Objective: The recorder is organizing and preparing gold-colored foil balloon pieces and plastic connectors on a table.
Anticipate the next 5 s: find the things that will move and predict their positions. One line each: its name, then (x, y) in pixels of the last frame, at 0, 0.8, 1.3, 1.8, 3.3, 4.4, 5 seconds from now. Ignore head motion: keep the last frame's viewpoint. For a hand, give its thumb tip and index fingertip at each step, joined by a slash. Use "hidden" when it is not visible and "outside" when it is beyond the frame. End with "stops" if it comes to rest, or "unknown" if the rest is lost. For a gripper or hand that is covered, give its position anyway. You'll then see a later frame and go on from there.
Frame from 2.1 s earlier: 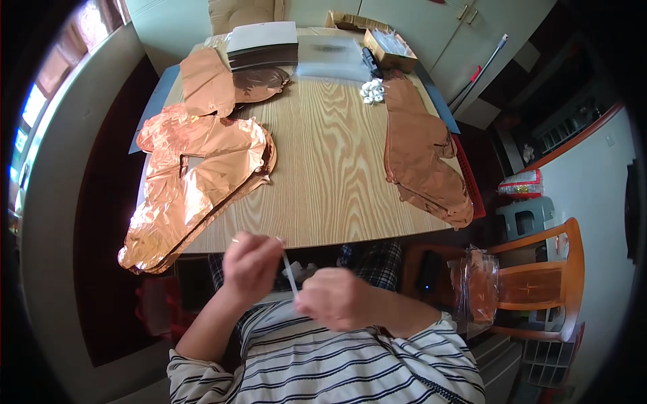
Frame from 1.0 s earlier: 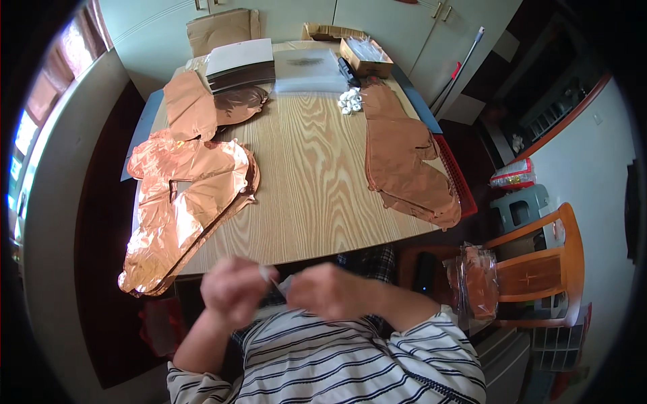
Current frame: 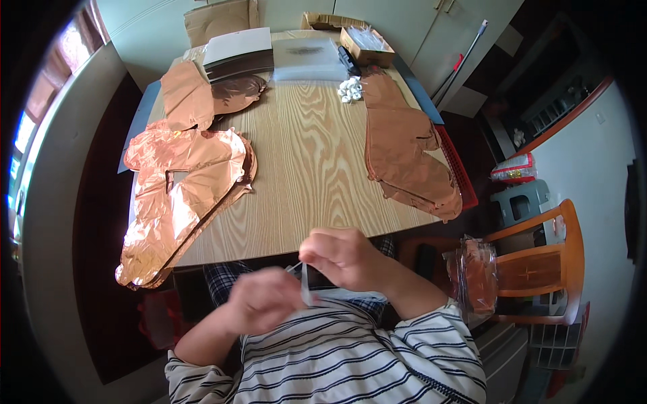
white ribbon: (305, 287) (302, 278) (302, 274) (288, 254) (287, 252) (286, 260) (303, 271)
left hand: (300, 304)/(308, 300) (295, 285)/(301, 281) (292, 281)/(299, 279) (283, 262)/(290, 256) (285, 260)/(293, 252) (281, 266)/(286, 267) (300, 274)/(304, 276)
right hand: (308, 273)/(310, 272) (297, 250)/(300, 246) (300, 267)/(305, 264) (294, 283)/(301, 280) (293, 264)/(300, 264) (317, 255)/(318, 250) (311, 280)/(307, 267)

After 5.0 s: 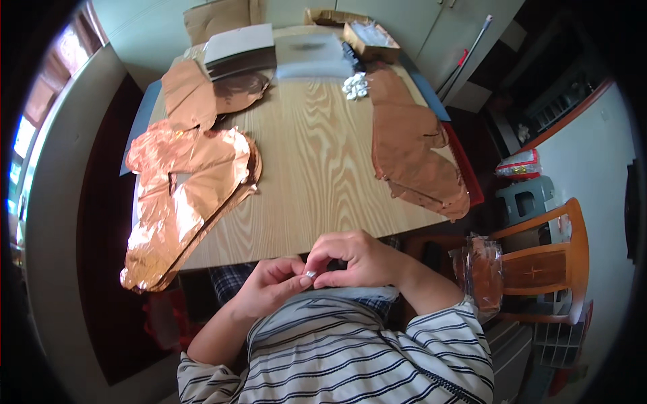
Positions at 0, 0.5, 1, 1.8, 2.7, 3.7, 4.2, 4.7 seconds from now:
white ribbon: (310, 274) (324, 254) (363, 102) hidden hidden hidden hidden hidden
white ribbon: hidden hidden hidden hidden (306, 274) (280, 289) (308, 285) (310, 285)
left hand: (308, 277)/(312, 278) (312, 247)/(322, 244) (307, 287)/(317, 279) (273, 289)/(274, 286) (303, 287)/(302, 282) (268, 264)/(271, 259) (305, 315)/(313, 314) (298, 294)/(306, 292)
right hand: (320, 283)/(314, 270) (331, 257)/(332, 247) (363, 101)/(365, 100) (328, 287)/(328, 284) (312, 270)/(311, 271) (299, 315)/(297, 311) (302, 270)/(307, 267) (306, 292)/(307, 285)

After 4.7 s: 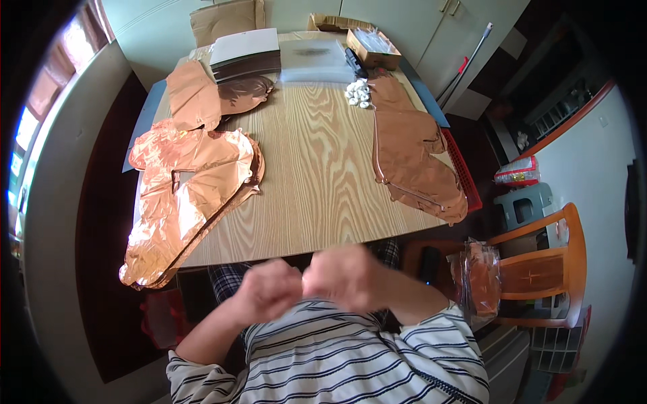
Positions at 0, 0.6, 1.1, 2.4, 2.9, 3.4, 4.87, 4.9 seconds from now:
white ribbon: (312, 283) (315, 282) (303, 271) (301, 266) (313, 269) (283, 243) (287, 249) (288, 249)
left hand: (299, 292)/(307, 290) (307, 300)/(317, 300) (296, 281)/(303, 277) (296, 270)/(305, 261) (303, 277)/(312, 271) (285, 256)/(291, 249) (290, 261)/(300, 252) (287, 257)/(296, 246)
right hand: (308, 289)/(309, 282) (310, 253)/(314, 252) (311, 293)/(313, 287) (307, 260)/(311, 257) (309, 261)/(311, 262) (299, 289)/(305, 284) (294, 269)/(305, 265) (292, 274)/(304, 269)

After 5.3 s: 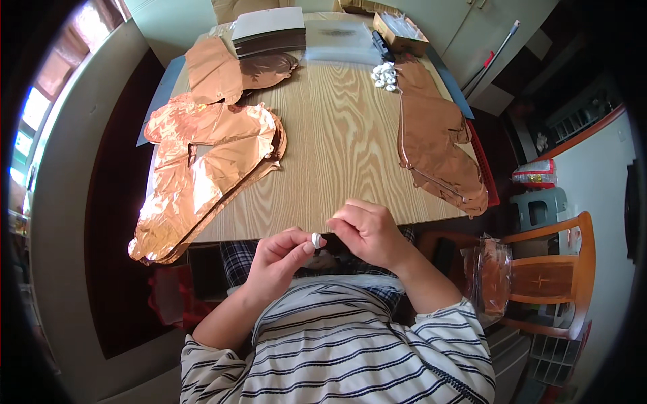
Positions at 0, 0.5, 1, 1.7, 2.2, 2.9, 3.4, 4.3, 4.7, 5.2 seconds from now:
white ribbon: (316, 240) (327, 254) (337, 269) (392, 98) (373, 86) hidden hidden hidden hidden hidden
left hand: (310, 246)/(322, 243) (321, 251)/(331, 256) (327, 265)/(335, 272) (318, 247)/(330, 248) (313, 275)/(320, 274) (299, 279)/(298, 277) (299, 275)/(298, 275) (292, 272)/(292, 271) (297, 275)/(298, 268) (299, 280)/(304, 274)
right hand: (331, 225)/(342, 226) (329, 260)/(320, 251) (347, 273)/(343, 266) (391, 95)/(394, 96) (394, 125)/(395, 128) (317, 277)/(318, 275) (316, 269)/(315, 266) (312, 272)/(311, 270) (310, 263)/(309, 260) (309, 259)/(280, 262)

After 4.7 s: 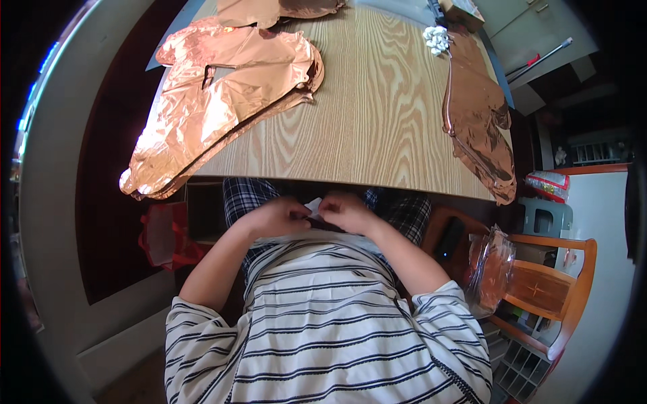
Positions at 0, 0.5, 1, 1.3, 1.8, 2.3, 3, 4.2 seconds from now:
white ribbon: (312, 215) (312, 215) (311, 215) (333, 227) (332, 219) (331, 212) (341, 205) (345, 209)
left hand: (305, 227)/(308, 219) (317, 234)/(325, 227) (295, 182)/(302, 177) (328, 248)/(330, 250) (323, 227)/(337, 227) (313, 188)/(326, 186) (330, 215)/(345, 211) (331, 229)/(345, 221)
right hand: (321, 215)/(321, 212) (332, 211)/(296, 209) (309, 256)/(316, 252) (343, 222)/(347, 217) (337, 240)/(344, 234) (337, 245)/(340, 239) (343, 216)/(348, 213) (345, 237)/(354, 235)

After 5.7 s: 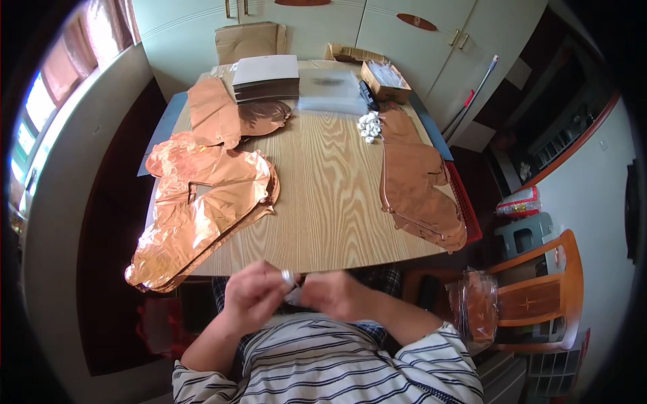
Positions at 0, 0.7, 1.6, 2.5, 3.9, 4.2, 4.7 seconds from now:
white ribbon: (288, 278) (309, 296) (296, 270) (308, 276) hidden (364, 179) (374, 131)
left hand: (284, 285)/(293, 280) (302, 306)/(306, 304) (290, 276)/(301, 273) (308, 288)/(308, 284) (322, 275)/(324, 275) (310, 245)/(318, 233) (302, 256)/(307, 242)
right hand: (303, 300)/(308, 299) (312, 297)/(317, 295) (318, 260)/(317, 259) (308, 278)/(316, 274) (332, 280)/(333, 269) (363, 180)/(368, 178) (377, 132)/(378, 135)

